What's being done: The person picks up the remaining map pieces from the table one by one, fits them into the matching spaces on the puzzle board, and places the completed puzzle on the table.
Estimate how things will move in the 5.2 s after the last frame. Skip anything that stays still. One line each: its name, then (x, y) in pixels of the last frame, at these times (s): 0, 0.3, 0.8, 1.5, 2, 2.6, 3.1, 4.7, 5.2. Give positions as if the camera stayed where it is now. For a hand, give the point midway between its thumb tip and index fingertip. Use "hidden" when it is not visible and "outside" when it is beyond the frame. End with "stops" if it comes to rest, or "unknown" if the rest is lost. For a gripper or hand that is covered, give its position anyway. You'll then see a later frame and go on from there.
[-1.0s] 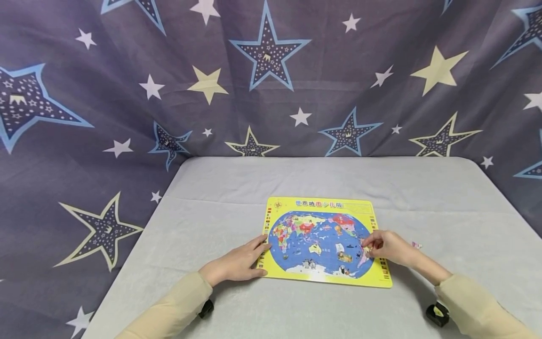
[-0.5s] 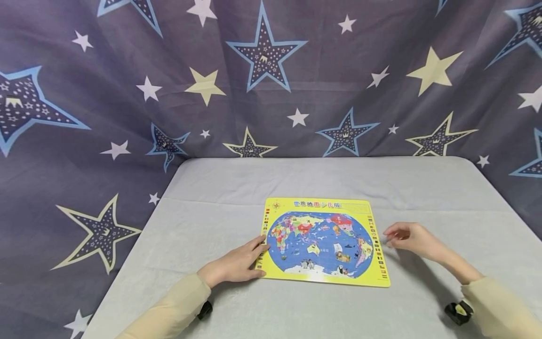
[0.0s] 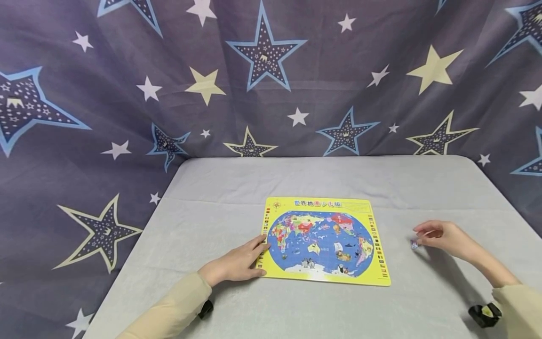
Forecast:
small pink and blue map puzzle piece: (415, 243) (415, 242) (415, 243) (415, 244) (414, 242) (400, 240) (383, 235) (294, 244) (285, 243)
right hand: (410, 234) (412, 239) (406, 242) (404, 245) (405, 241) (392, 236) (376, 232) (288, 240) (280, 243)

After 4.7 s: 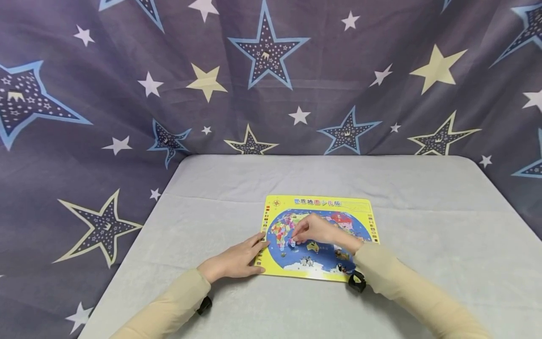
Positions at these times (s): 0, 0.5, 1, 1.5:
small pink and blue map puzzle piece: (293, 242) (284, 242) (281, 244) (282, 245)
right hand: (288, 238) (279, 241) (276, 242) (275, 244)

